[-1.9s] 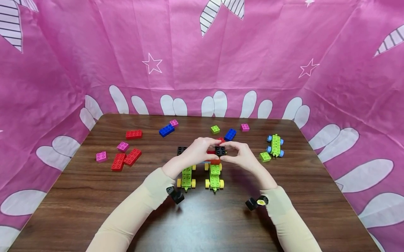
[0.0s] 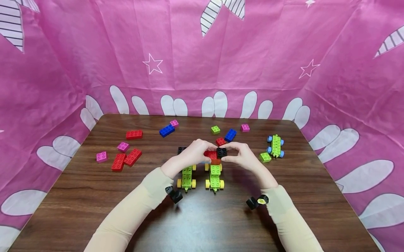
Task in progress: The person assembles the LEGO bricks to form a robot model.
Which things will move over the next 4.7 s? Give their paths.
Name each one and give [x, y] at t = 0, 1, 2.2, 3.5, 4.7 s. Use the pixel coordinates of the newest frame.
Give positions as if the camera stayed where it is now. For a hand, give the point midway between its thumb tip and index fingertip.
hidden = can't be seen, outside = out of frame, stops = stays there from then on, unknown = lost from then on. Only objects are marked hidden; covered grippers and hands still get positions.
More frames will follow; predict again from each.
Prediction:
left hand: [219, 156] [219, 156] [213, 156] [203, 157] [201, 156]

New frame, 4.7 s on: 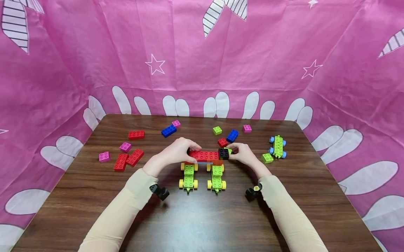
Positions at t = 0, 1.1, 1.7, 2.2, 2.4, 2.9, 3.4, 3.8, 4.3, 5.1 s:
lime green square brick: [229, 150] [228, 138] [207, 144] [201, 150] stops
right hand: [231, 153] [232, 139] [210, 145] [203, 151] [203, 152] stops

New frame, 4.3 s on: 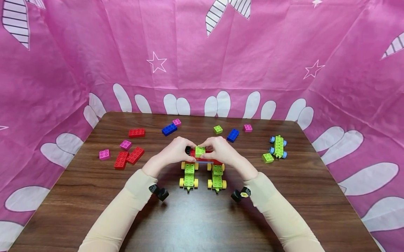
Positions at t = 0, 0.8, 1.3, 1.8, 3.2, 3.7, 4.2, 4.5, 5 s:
right hand: [202, 153] [203, 154] [202, 154] [203, 154] [220, 134] [228, 127] [227, 128] [225, 128] [222, 129]

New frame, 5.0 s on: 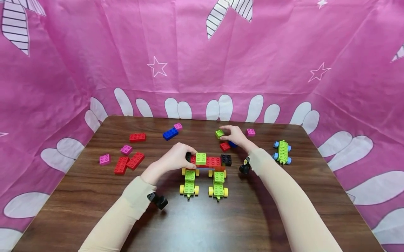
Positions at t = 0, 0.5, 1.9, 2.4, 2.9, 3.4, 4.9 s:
lime green square brick: [220, 134] [220, 134] [222, 132] [222, 134] [221, 142] [214, 153] [211, 158]
right hand: [224, 133] [224, 133] [225, 132] [224, 134] [221, 142] [215, 154] [212, 159]

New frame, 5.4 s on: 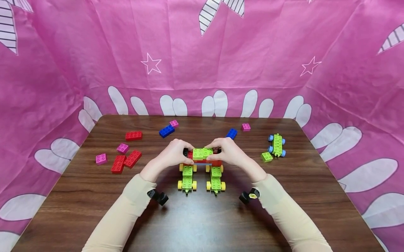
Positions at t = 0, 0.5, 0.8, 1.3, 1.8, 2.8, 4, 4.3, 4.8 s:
left hand: [198, 159] [198, 159] [198, 159] [198, 159] [198, 159] [198, 159] [186, 134] [175, 128] [171, 130]

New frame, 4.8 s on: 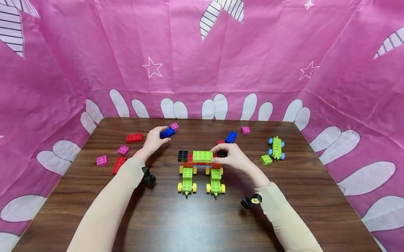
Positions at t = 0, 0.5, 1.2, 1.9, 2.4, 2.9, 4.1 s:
blue rectangular brick: [167, 133] [167, 133] [167, 133] [170, 132] [186, 132] [198, 141] [202, 150]
left hand: [171, 133] [169, 134] [168, 134] [171, 132] [188, 133] [200, 142] [203, 151]
right hand: [215, 158] [215, 157] [215, 157] [215, 157] [215, 148] [214, 142] [213, 150]

